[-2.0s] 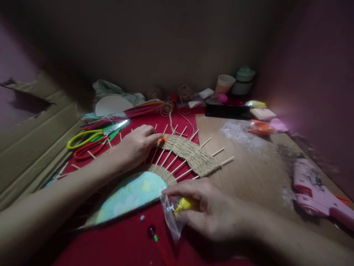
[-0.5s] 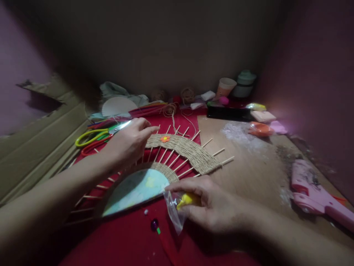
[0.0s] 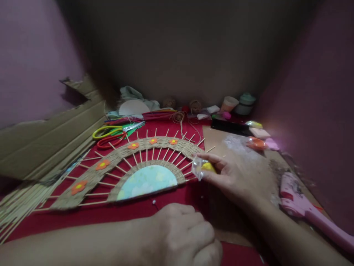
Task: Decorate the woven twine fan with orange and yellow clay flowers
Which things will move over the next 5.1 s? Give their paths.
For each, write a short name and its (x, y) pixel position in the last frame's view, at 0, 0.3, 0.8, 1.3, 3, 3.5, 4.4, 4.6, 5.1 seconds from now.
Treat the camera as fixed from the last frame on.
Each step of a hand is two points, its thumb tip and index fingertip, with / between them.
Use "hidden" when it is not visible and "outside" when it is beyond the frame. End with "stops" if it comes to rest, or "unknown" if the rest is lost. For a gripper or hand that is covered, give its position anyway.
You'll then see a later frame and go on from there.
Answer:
yellow clay in plastic bag: (205, 167) (219, 150) (219, 151) (218, 152) (219, 135) stops
orange clay in plastic bag: (256, 144) (256, 144) (256, 144) (256, 144) hidden (201, 165) (209, 166) (208, 169) (209, 165)
left hand: (216, 262)/(211, 262) (189, 180)/(199, 176) (169, 144)/(175, 135) (167, 142)/(176, 135) (220, 258)/(226, 252) (209, 208)/(221, 200) (201, 178)/(204, 179) (204, 176)/(199, 180) (196, 163)/(198, 169)
right hand: (198, 173)/(193, 157) (215, 153)/(211, 143) stops

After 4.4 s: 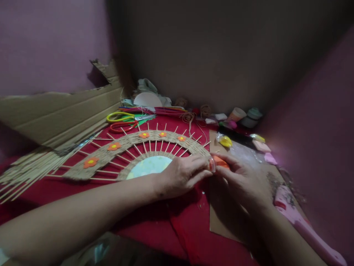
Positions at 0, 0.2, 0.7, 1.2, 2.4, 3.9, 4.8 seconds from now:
orange clay in plastic bag: (218, 163) (217, 166) (219, 162) (213, 166) (220, 164) (227, 161) (227, 161)
left hand: (210, 172)/(212, 174) (212, 172)/(206, 175) (207, 158)/(207, 164) (204, 164)/(202, 165) (204, 147)/(205, 152) (193, 137)/(198, 131) (193, 128)/(191, 133)
right hand: (215, 166)/(211, 155) (211, 171)/(209, 153) (212, 167)/(210, 151) (209, 170)/(206, 162) (215, 163)/(213, 158) (224, 162)/(223, 155) (224, 162)/(223, 155)

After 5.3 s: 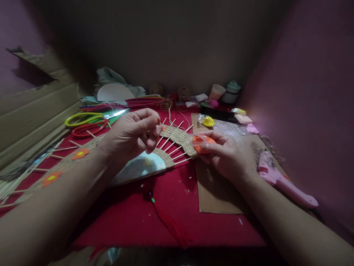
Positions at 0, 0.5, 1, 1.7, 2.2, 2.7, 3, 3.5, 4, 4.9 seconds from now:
orange clay in plastic bag: (203, 143) (203, 144) (202, 146) (201, 151) (197, 151) (197, 153) (193, 157) (192, 156) (192, 159) (194, 155)
small orange clay ball: hidden hidden (156, 129) hidden hidden hidden (139, 159) stops
left hand: (163, 120)/(160, 122) (164, 123)/(162, 123) (153, 129)/(157, 127) (144, 147)/(141, 159) (142, 159)/(141, 157) (141, 158)/(141, 155) (145, 152)/(148, 150) (179, 159)/(180, 158) (180, 161)/(177, 162) (165, 148)/(166, 151)
right hand: (200, 145)/(200, 137) (200, 146)/(198, 138) (199, 147)/(197, 139) (196, 152)/(193, 145) (196, 154)/(192, 147) (194, 155)/(189, 148) (191, 158)/(187, 150) (187, 163)/(183, 151) (185, 160)/(181, 156) (188, 158)/(185, 154)

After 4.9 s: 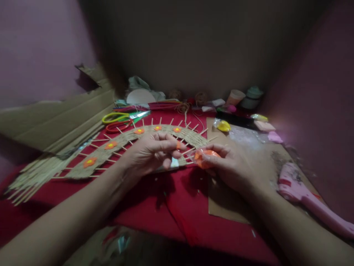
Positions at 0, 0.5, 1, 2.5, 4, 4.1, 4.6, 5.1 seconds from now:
orange clay in plastic bag: (207, 158) (207, 160) (206, 162) (207, 161) (205, 163) (204, 164) (204, 163) (206, 165)
small orange clay ball: (179, 146) (173, 143) hidden (152, 160) hidden hidden hidden hidden
left hand: (181, 147)/(181, 150) (178, 138)/(181, 143) (185, 150)/(185, 153) (154, 164)/(152, 161) (170, 163)/(175, 160) (183, 167)/(188, 164) (193, 166)/(192, 165) (194, 167)/(191, 172)
right hand: (202, 159)/(199, 156) (201, 161)/(198, 158) (201, 162)/(197, 159) (203, 161)/(198, 158) (200, 164)/(196, 157) (200, 166)/(196, 156) (197, 165)/(194, 156) (196, 168)/(193, 160)

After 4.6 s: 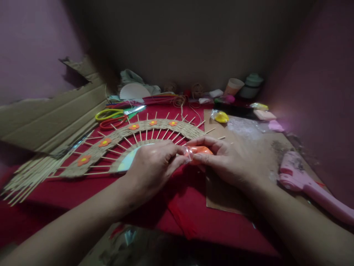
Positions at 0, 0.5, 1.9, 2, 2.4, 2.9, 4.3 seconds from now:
small orange clay ball: hidden hidden hidden (158, 131) (143, 136) (133, 147) hidden
left hand: (187, 157)/(187, 155) (188, 158)/(185, 163) (170, 134)/(167, 134) (165, 129)/(166, 130) (143, 135)/(141, 134) (137, 150)/(131, 151) (181, 160)/(188, 159)

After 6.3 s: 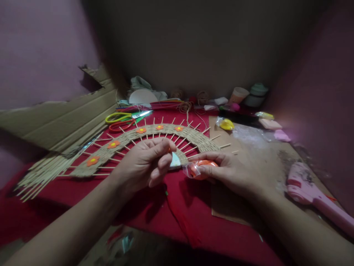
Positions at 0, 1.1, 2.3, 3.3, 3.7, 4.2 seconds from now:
small orange clay ball: (170, 150) hidden hidden hidden hidden (147, 159)
left hand: (172, 141)/(175, 151) (160, 145)/(159, 146) (166, 158)/(167, 157) (164, 153)/(169, 149) (189, 171)/(196, 171) (196, 167)/(193, 165)

